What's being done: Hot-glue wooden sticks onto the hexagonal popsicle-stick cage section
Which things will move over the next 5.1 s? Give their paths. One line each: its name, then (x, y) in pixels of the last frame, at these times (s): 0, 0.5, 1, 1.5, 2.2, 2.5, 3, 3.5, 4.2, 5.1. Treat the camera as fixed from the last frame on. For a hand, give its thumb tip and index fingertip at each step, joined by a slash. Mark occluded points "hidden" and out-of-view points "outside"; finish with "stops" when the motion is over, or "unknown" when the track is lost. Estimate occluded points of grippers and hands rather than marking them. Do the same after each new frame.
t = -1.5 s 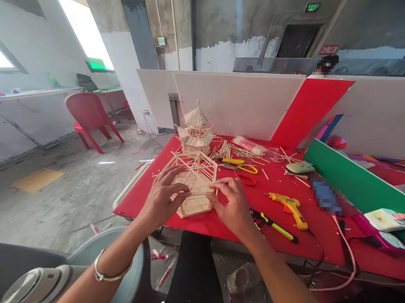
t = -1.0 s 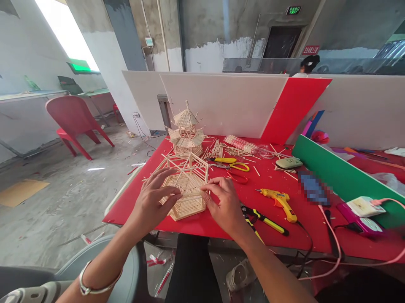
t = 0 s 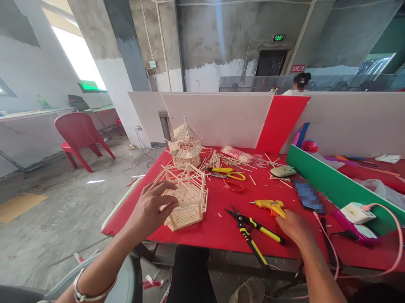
yellow hot glue gun: (273, 208) (234, 209) (197, 201) (194, 201) (194, 201) (195, 201) (199, 201) (205, 200) (218, 199) (232, 200)
short wooden stick: (187, 202) (165, 178) (136, 184) (135, 187) (142, 190) (143, 191) (154, 190) (166, 188) (177, 187) (187, 189)
left hand: (175, 201)/(178, 206) (163, 193)/(162, 192) (142, 198)/(142, 197) (142, 199)/(142, 197) (145, 202)/(146, 199) (147, 203)/(147, 200) (155, 200)/(156, 199) (166, 198)/(168, 198) (173, 196)/(177, 196) (178, 198)/(183, 196)
right hand: (279, 217)/(278, 215) (225, 221)/(236, 217) (201, 209)/(209, 200) (200, 209)/(207, 199) (199, 208)/(208, 202) (200, 208)/(208, 202) (204, 209)/(211, 204) (210, 208)/(216, 203) (222, 207)/(227, 203) (235, 209)/(240, 204)

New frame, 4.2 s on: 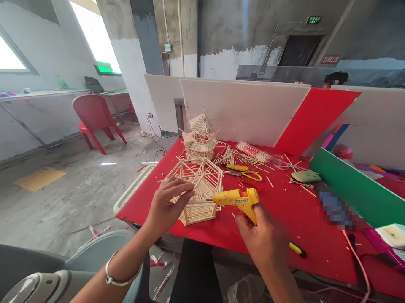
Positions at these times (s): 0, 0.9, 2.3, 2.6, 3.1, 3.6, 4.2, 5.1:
yellow hot glue gun: (242, 200) (256, 202) (311, 227) stops
short wooden stick: (198, 183) (208, 185) (213, 199) (211, 200) (198, 201) (195, 202) (195, 203) (207, 201)
left hand: (194, 191)/(197, 192) (197, 194)/(203, 193) (195, 197)/(207, 201) (197, 199)/(203, 201) (197, 210)/(196, 186) (188, 210)/(185, 189) (193, 205)/(193, 196) (192, 196)/(196, 199)
right hand: (245, 210)/(249, 205) (258, 213)/(263, 208) (291, 215)/(296, 211) (216, 204)/(215, 195) (211, 195)/(212, 200) (207, 199)/(209, 202) (206, 199)/(207, 202) (224, 200)/(222, 197)

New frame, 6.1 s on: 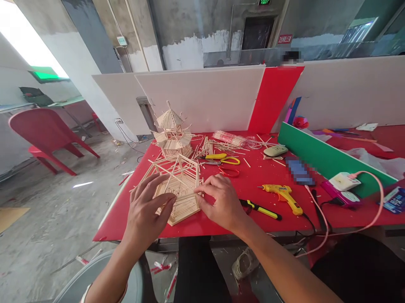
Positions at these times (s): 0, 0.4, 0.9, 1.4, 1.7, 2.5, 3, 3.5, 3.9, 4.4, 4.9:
hexagonal wooden stick cage section: (175, 188) (175, 188) (175, 188) (175, 188) (175, 188) (175, 188) (175, 188) (175, 188) (175, 188) (177, 193) (180, 195)
left hand: (172, 198)/(175, 200) (172, 198)/(176, 200) (171, 202)/(175, 201) (169, 208)/(176, 200) (166, 210)/(176, 200) (156, 213)/(171, 202) (157, 213)/(170, 202) (158, 214)/(166, 196) (130, 225)/(134, 214) (133, 214)/(144, 205) (131, 197)/(150, 190)
right hand: (199, 195)/(195, 192) (197, 193)/(194, 193) (198, 195)/(193, 194) (202, 198)/(194, 193) (203, 199)/(194, 194) (204, 202)/(193, 194) (206, 203)/(193, 193) (207, 200)/(195, 187) (210, 183)/(207, 170) (207, 190)/(207, 178) (211, 225)/(211, 202)

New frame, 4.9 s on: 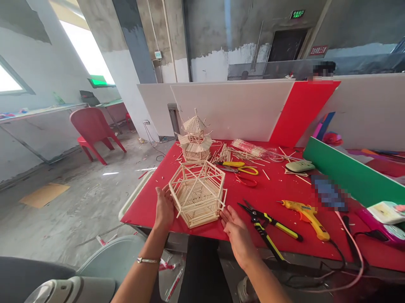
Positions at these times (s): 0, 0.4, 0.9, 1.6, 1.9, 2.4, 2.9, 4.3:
left hand: (156, 187)/(171, 185) (152, 206)/(161, 206) (208, 229)/(209, 236) (257, 192)/(251, 181) (246, 182)/(242, 174) (243, 182)/(243, 177) (250, 180)/(249, 179) (262, 226)/(258, 229)
right hand: (225, 226)/(226, 205) (232, 227)/(234, 210) (261, 241)/(250, 233) (245, 170)/(243, 169) (227, 153)/(230, 151) (227, 150)/(229, 149) unknown

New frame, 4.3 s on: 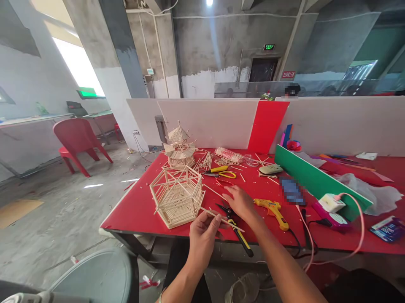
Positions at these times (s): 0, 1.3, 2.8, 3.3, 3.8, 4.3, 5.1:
thin wooden stick: (223, 220) (186, 200) (184, 200) (184, 200) (191, 198) (201, 200) (230, 211)
left hand: (222, 216)/(222, 220) (163, 210)/(164, 202) (163, 205)/(166, 207) (164, 204)/(166, 206) (188, 200)/(190, 198) (197, 203)/(203, 204) (222, 220)/(224, 225)
right hand: (225, 195)/(222, 192) (208, 195)/(208, 196) (196, 196)/(194, 194) (193, 196)/(193, 195) (194, 195)/(193, 196) (207, 198)/(203, 200) (240, 241)/(247, 214)

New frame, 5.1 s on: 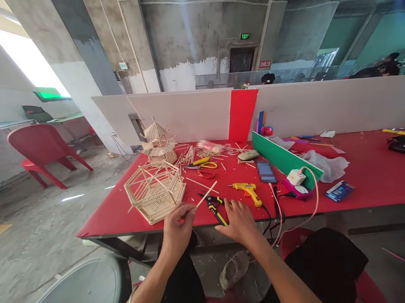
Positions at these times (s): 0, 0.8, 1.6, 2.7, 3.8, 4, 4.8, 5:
black and yellow cutting pliers: (214, 206) (211, 222) (219, 221) (214, 225) (208, 202) stops
thin wooden stick: (204, 198) (204, 197) (215, 199) (203, 200) (183, 210) (183, 210) (155, 196) (154, 197)
left hand: (195, 207)/(199, 212) (195, 207)/(196, 218) (205, 207)/(207, 217) (198, 208)/(196, 219) (177, 213)/(183, 211) (181, 213)/(187, 212) (148, 198)/(150, 201) (147, 198)/(149, 201)
right hand: (220, 224)/(226, 199) (229, 246)/(218, 215) (231, 248)/(220, 225) (227, 253)/(210, 225) (188, 209)/(187, 207) (187, 206)/(185, 207) (160, 192)/(159, 193) (160, 192)/(160, 193)

